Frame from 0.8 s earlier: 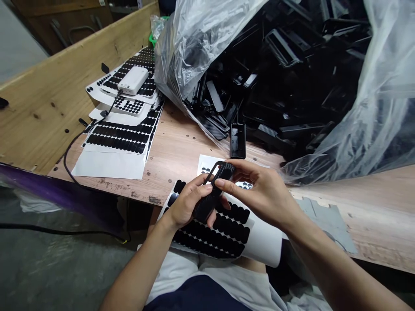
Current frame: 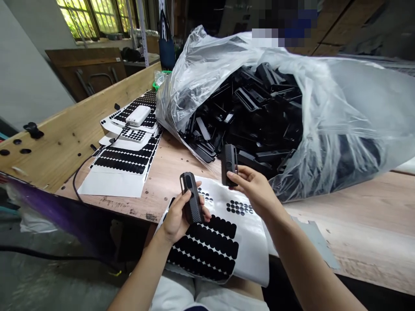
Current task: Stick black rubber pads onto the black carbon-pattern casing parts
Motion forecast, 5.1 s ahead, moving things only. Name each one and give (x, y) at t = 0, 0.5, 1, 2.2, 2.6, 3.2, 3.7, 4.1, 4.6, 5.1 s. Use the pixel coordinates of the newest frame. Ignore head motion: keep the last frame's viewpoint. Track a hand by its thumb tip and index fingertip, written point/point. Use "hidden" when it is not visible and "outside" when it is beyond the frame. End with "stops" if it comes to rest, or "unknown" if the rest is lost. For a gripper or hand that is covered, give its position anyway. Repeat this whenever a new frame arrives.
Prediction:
black carbon-pattern casing: (191, 198) (196, 198) (197, 194) (195, 195) (196, 194) (195, 193) (195, 194) (196, 195) (187, 189) (187, 188)
black carbon-pattern casing: (229, 164) (215, 225) (210, 205) (205, 207) (205, 207) (204, 207) (205, 208) (206, 210) (200, 198) (200, 198)
oval black rubber pad: hidden hidden hidden (216, 192) (216, 192) (215, 193) (217, 194) (219, 196) (205, 183) (207, 184)
left hand: (193, 189)/(201, 180) (185, 188)/(207, 187) (210, 201)/(210, 185) (206, 203)/(212, 189) (206, 203)/(212, 191) (207, 203)/(210, 192) (208, 204)/(209, 193) (208, 204)/(209, 193) (198, 193)/(205, 188) (200, 194)/(198, 182)
right hand: (224, 171)/(224, 172) (220, 224)/(206, 213) (241, 224)/(238, 227) (218, 191)/(224, 196) (217, 191)/(223, 196) (218, 191)/(220, 193) (222, 193)/(220, 193) (216, 194)/(215, 178) (213, 199)/(214, 205) (203, 199)/(211, 203)

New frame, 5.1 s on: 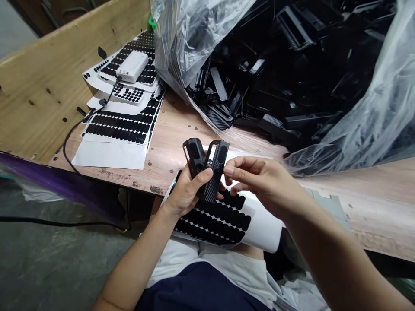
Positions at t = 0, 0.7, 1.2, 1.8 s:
black carbon-pattern casing: (196, 159) (196, 160) (194, 160) (189, 166)
black carbon-pattern casing: (213, 171) (213, 171) (211, 172) (202, 173)
black plastic casing part: hidden hidden (217, 117) (228, 120)
oval black rubber pad: (222, 154) (222, 153) (219, 153) (201, 152)
left hand: (215, 167)/(209, 152) (216, 168)/(209, 152) (216, 169)/(209, 156) (204, 166)/(208, 162)
right hand: (221, 173)/(227, 177) (212, 174)/(222, 175) (223, 144)/(228, 142) (230, 133)/(232, 119)

